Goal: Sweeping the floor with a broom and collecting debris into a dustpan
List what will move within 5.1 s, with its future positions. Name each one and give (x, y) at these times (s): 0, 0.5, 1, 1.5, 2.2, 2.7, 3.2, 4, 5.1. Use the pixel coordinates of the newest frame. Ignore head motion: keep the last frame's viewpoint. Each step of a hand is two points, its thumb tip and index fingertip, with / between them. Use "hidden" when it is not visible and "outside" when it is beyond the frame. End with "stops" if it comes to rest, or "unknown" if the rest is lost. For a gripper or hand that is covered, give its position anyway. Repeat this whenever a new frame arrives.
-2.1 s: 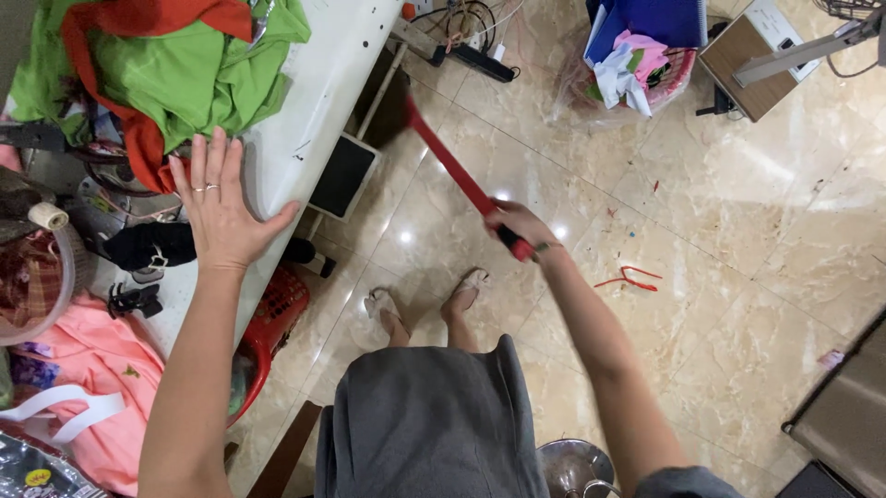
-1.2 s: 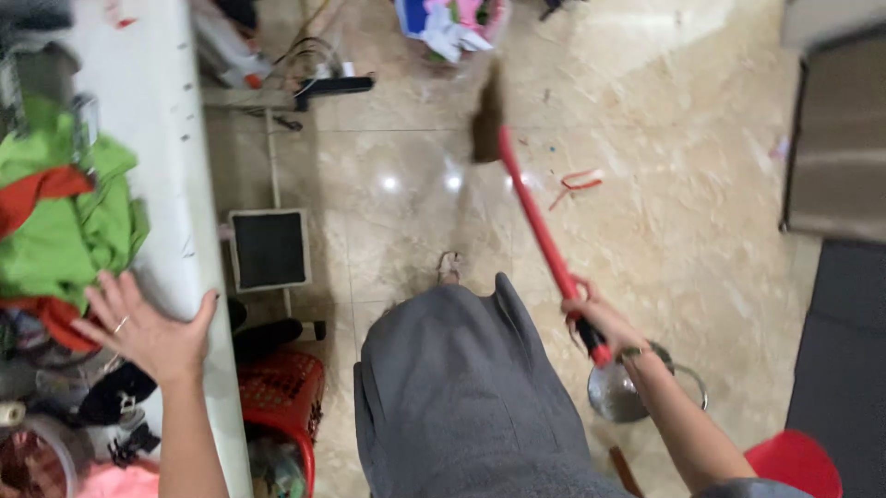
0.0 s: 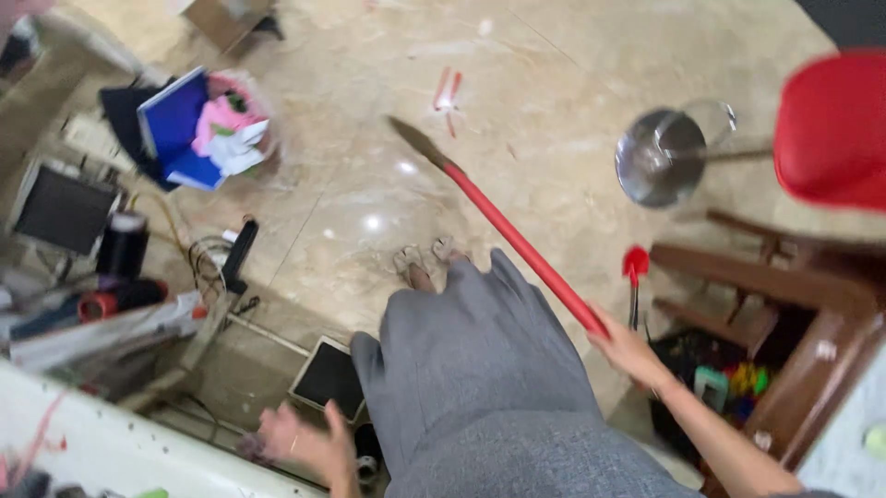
red-handled straw broom: (491, 214) (575, 304) (472, 136) (579, 352) (501, 172) (648, 439) (562, 322) (549, 471) (632, 434)
red fabric strip scrap: (447, 97) (447, 97) (426, 28) (416, 19) (464, 56) (382, 21) stops
left hand: (330, 408)/(284, 407) (314, 360)/(276, 339) (314, 369)/(272, 353) (324, 340)/(290, 319) (330, 350)/(303, 322) (363, 348)/(341, 315) (363, 350)/(341, 317) (347, 249)/(344, 202) (469, 283)/(464, 263)
right hand: (586, 333)/(583, 301) (563, 353)/(566, 350) (483, 231)/(479, 215) (569, 429)/(570, 415) (497, 309)/(500, 281) outside (524, 392)/(529, 366) (497, 481)/(499, 477) (570, 497)/(585, 487)

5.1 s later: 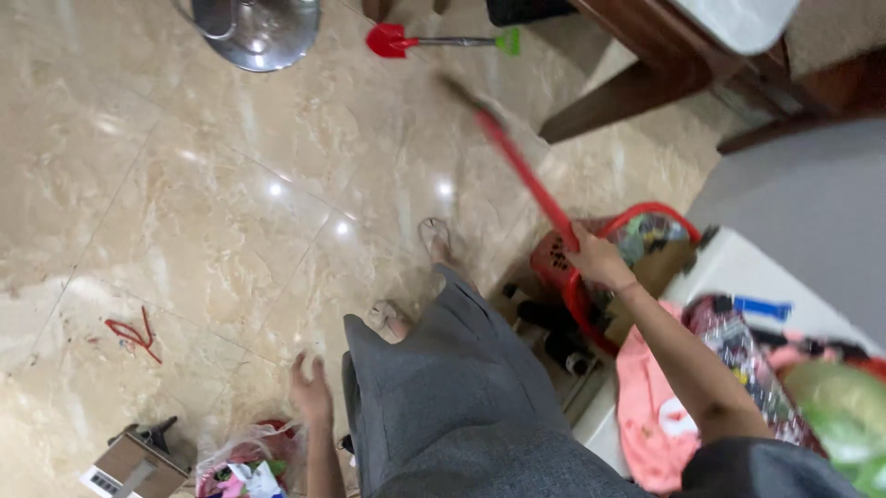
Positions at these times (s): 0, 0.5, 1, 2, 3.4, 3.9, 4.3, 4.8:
red-handled straw broom: (512, 155) (399, 188) (453, 25) (555, 38) (414, 21) (321, 108) outside (164, 233)
left hand: (318, 355)/(304, 350) (432, 224)/(424, 218) (397, 253)/(389, 252) (428, 225)/(421, 224) (397, 188)/(406, 189) (389, 196)/(393, 200) (340, 220)/(348, 229) (294, 268)/(306, 267)
right hand: (566, 252)/(567, 220) (481, 228)/(466, 211) (567, 119)/(552, 88) (620, 128)/(623, 100) (449, 109)/(456, 84) (409, 139)/(405, 134) (379, 97)/(377, 66) (258, 238)/(252, 221)

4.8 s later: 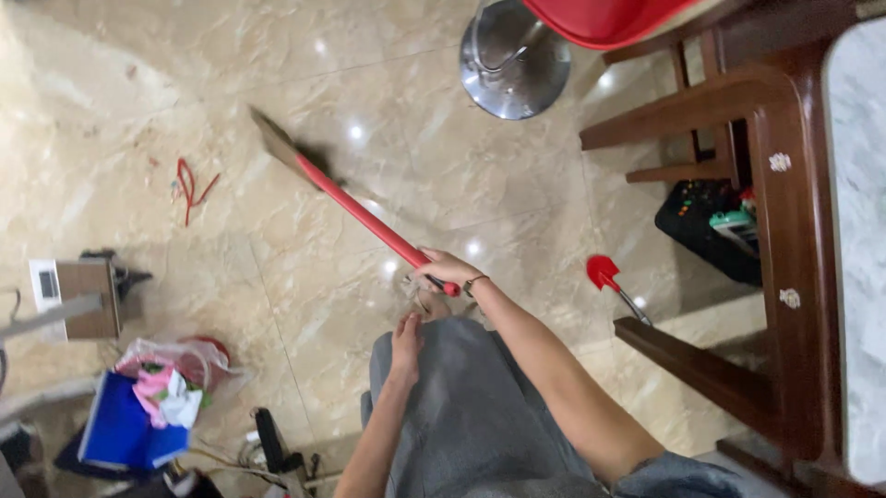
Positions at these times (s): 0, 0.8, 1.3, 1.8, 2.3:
red-handled straw broom: (353, 208) (396, 262) (203, 198) (313, 205) (324, 451)
left hand: (413, 314)/(415, 312) (368, 325)/(372, 322) (339, 337)/(348, 335) (359, 320)/(364, 316) (402, 416)/(410, 407)
right hand: (418, 279)/(416, 252) (433, 312)/(426, 304) (298, 237)/(309, 244) (354, 215)/(365, 214) (338, 408)/(336, 404)

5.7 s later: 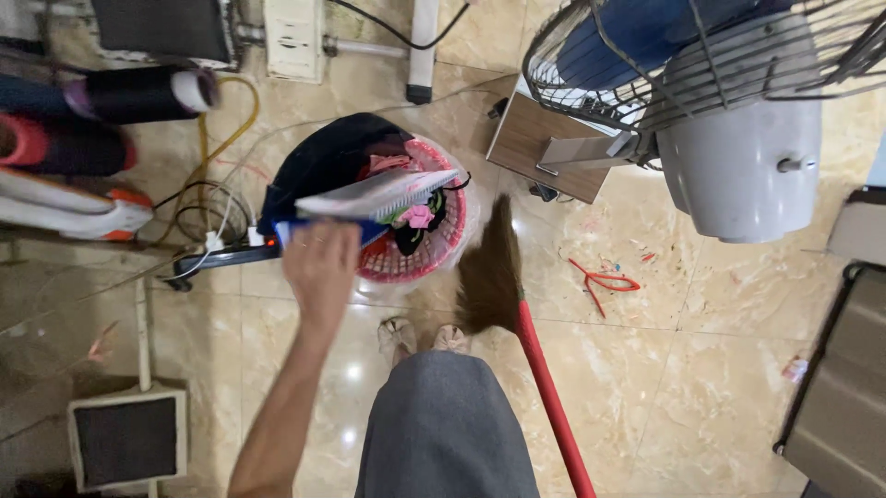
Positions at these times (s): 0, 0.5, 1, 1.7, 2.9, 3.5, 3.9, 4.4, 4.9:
red-handled straw broom: hidden hidden (565, 332) (543, 274) (376, 426) (141, 345) (410, 389) outside (262, 397)
black plastic dustpan sheet: (312, 166) (326, 160) (116, 249) (364, 226) (262, 429) outside outside outside outside
blue spiral notebook: (363, 208) (265, 364) stops
left hand: (353, 224)/(347, 241) (287, 166)/(284, 171) (14, 372)/(42, 397) (414, 340)/(404, 323) (279, 465)/(278, 457) outside outside outside outside

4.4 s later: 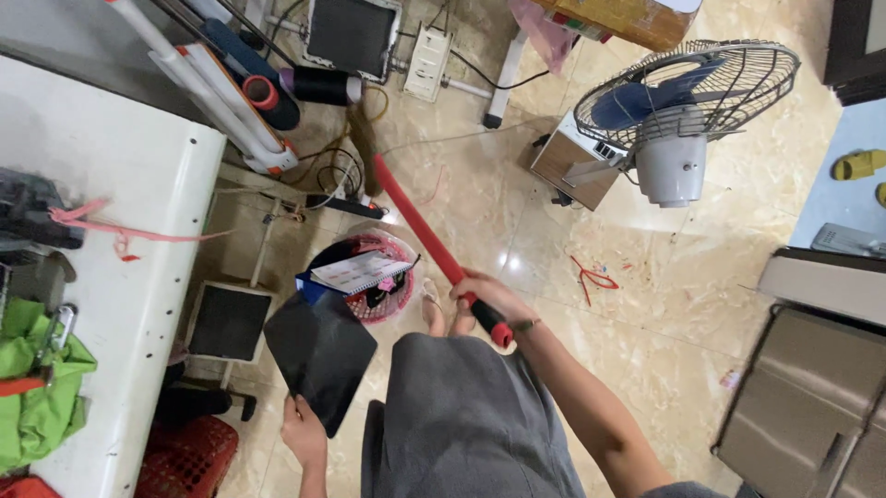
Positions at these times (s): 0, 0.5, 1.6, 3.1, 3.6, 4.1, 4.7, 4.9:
red-handled straw broom: (415, 221) (447, 217) (495, 224) (536, 244) (502, 317) (582, 359) (536, 396) (604, 379)
black plastic dustpan sheet: (321, 357) (330, 354) (328, 360) hidden (320, 334) (346, 370) (372, 409) (362, 417)
left hand: (297, 398)/(298, 395) (296, 398)/(291, 388) (290, 395)/(281, 392) unknown
right hand: (450, 293)/(447, 278) (459, 263)/(465, 263) (504, 273)/(504, 282) (539, 290)/(533, 296) (513, 401)/(507, 388) (574, 411)/(571, 396) (536, 463)/(534, 434) (592, 435)/(589, 431)

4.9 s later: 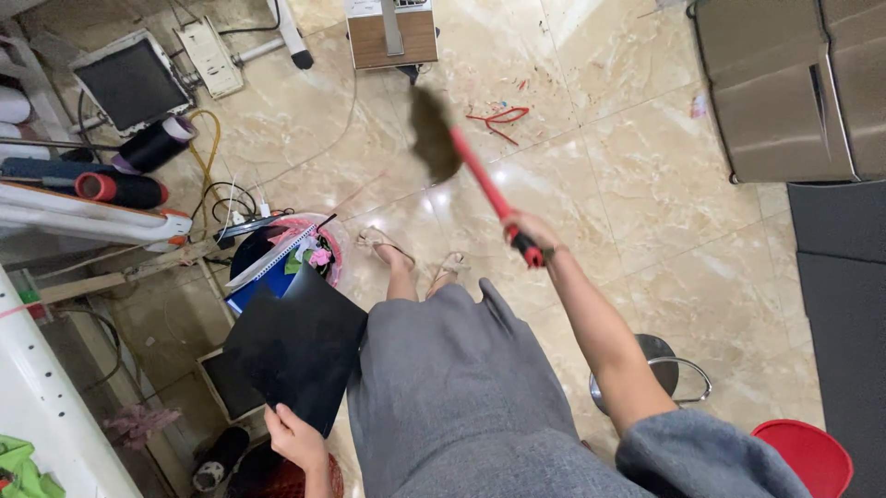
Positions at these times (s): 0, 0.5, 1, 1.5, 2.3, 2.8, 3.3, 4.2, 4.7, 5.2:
red-handled straw broom: (478, 172) (523, 227) (548, 132) (529, 197) (634, 292) (597, 61) (686, 199) (750, 141) (817, 115) (809, 41)
black plastic dustpan sheet: (295, 349) (306, 323) (316, 325) (323, 288) (396, 157) (382, 97) (466, 51) (588, 60) (552, 77) (537, 76)
small pink wrapper: (699, 105) (699, 105) (699, 105) (699, 105) (699, 105) (699, 105) (699, 105) (699, 105) (726, 28) outside
left hand: (278, 407)/(269, 402) (289, 377)/(280, 373) (301, 379)/(287, 375) (303, 345)/(295, 338) (362, 192)/(356, 185) (347, 126)/(335, 124) (428, 66)/(418, 61) (561, 78)/(551, 75) (530, 110)/(520, 110) (519, 116)/(515, 120)
right hand: (504, 225)/(503, 225) (569, 301)/(564, 278) (567, 201)/(567, 191) (564, 263)/(560, 245) (606, 323)/(614, 325) (580, 140)/(580, 132) (645, 301)/(667, 287) (730, 205)/(727, 189) (783, 179)/(779, 171) (782, 124)/(791, 102)

